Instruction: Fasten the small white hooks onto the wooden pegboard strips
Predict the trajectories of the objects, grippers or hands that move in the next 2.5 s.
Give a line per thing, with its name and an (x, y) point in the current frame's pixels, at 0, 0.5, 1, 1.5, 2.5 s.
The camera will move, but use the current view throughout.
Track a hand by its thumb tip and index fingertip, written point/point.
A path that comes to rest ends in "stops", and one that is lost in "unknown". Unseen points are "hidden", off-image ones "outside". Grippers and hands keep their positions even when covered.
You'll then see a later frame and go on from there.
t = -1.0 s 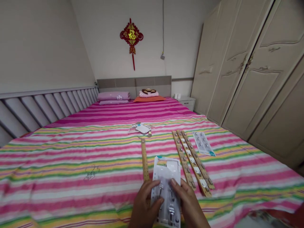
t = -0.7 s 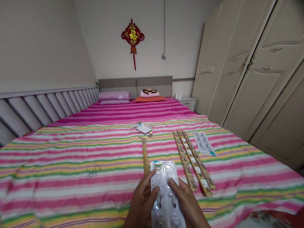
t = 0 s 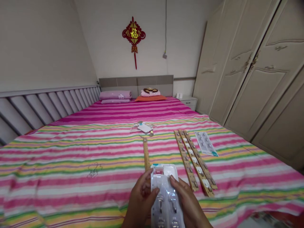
clear plastic blister cover: (167, 201) (168, 202) (169, 186) (170, 178) (173, 186)
white cardboard hook card: (166, 197) (167, 198) (166, 179) (163, 168) (168, 167)
left hand: (159, 188)/(152, 169) (159, 184)/(152, 163) (165, 177)/(159, 172) (165, 179)/(173, 173) (167, 175)/(170, 163)
right hand: (171, 175)/(165, 174) (170, 177)/(163, 173) (169, 172)/(165, 164) (175, 170)/(176, 167) (173, 172)/(174, 161)

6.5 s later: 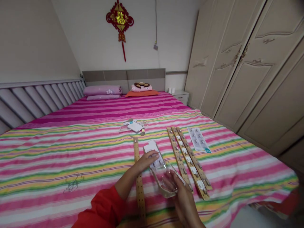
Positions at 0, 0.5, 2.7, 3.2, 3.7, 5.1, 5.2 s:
clear plastic blister cover: (166, 179) (164, 182) (154, 178) (135, 127) stops
small clear adhesive hook: hidden hidden (153, 155) (153, 155) (152, 155) (138, 208) (138, 209)
left hand: (159, 156)/(160, 154) (160, 164)/(161, 156) (150, 177)/(148, 178) (138, 130)/(137, 133) (126, 172)/(127, 172) (137, 186)/(141, 190) (137, 187)/(140, 192)
right hand: (173, 172)/(171, 171) (168, 179)/(169, 173) (166, 185)/(161, 181) (163, 182)/(162, 181) (154, 162)/(151, 153) (144, 194)/(144, 200) (144, 195)/(143, 201)

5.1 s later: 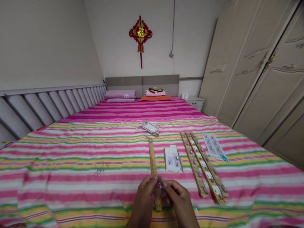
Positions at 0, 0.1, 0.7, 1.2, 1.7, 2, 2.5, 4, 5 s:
left hand: (158, 175)/(160, 179) (158, 175)/(160, 180) (161, 178)/(163, 180) (163, 178)/(162, 182) (160, 176)/(163, 180) (161, 177)/(161, 185) (158, 178)/(159, 186) (159, 182)/(158, 190) (165, 180)/(169, 193)
right hand: (163, 182)/(162, 188) (163, 183)/(162, 189) (164, 183)/(164, 190) (163, 184)/(164, 191) (165, 183)/(166, 192) (164, 184)/(165, 194) (162, 187)/(164, 197) (163, 186)/(164, 190) (164, 185)/(163, 182)

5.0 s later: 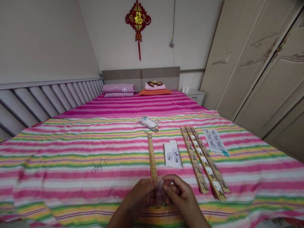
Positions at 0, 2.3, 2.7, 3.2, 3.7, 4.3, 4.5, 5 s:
small clear adhesive hook: (161, 193) (153, 145) (152, 145) stops
left hand: (164, 179)/(169, 192) (138, 137)/(139, 135) (144, 143)/(145, 142) (144, 145)/(147, 142) stops
right hand: (163, 184)/(162, 181) (154, 140)/(156, 141) (152, 138)/(151, 139) (151, 139)/(150, 139) unknown

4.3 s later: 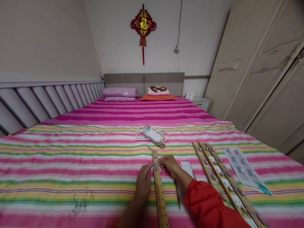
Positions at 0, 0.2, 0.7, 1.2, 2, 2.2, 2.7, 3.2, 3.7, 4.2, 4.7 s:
small clear adhesive hook: hidden hidden hidden hidden (185, 195) (185, 195) (187, 196) (191, 213) outside outside outside
left hand: (150, 169)/(154, 164) (150, 169)/(154, 163) (150, 169)/(154, 164) (151, 170)/(154, 160) (148, 180)/(146, 173) (147, 192)/(144, 183) (145, 211)/(143, 198) (146, 212)/(144, 201) outside outside outside
right hand: (157, 158)/(156, 157) (157, 158)/(156, 157) (157, 157)/(156, 157) (158, 156)/(157, 155) (193, 204)/(197, 190) (185, 201)/(196, 184) (189, 201)/(188, 192) (194, 212)/(190, 211) outside outside outside

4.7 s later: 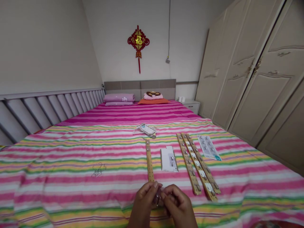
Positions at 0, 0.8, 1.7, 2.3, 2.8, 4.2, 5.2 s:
small clear adhesive hook: (158, 196) (159, 200) (157, 202) (161, 200) (161, 201) (161, 194) (162, 195)
left hand: (159, 183)/(161, 187) (160, 186)/(163, 188) (161, 186)/(162, 195) (158, 182)/(162, 186) (160, 185)/(160, 193) (157, 183)/(157, 189) (157, 183)/(156, 190)
right hand: (161, 192)/(163, 198) (163, 193)/(164, 200) (161, 195)/(161, 203) (164, 191)/(167, 199) (163, 191)/(166, 199) unknown

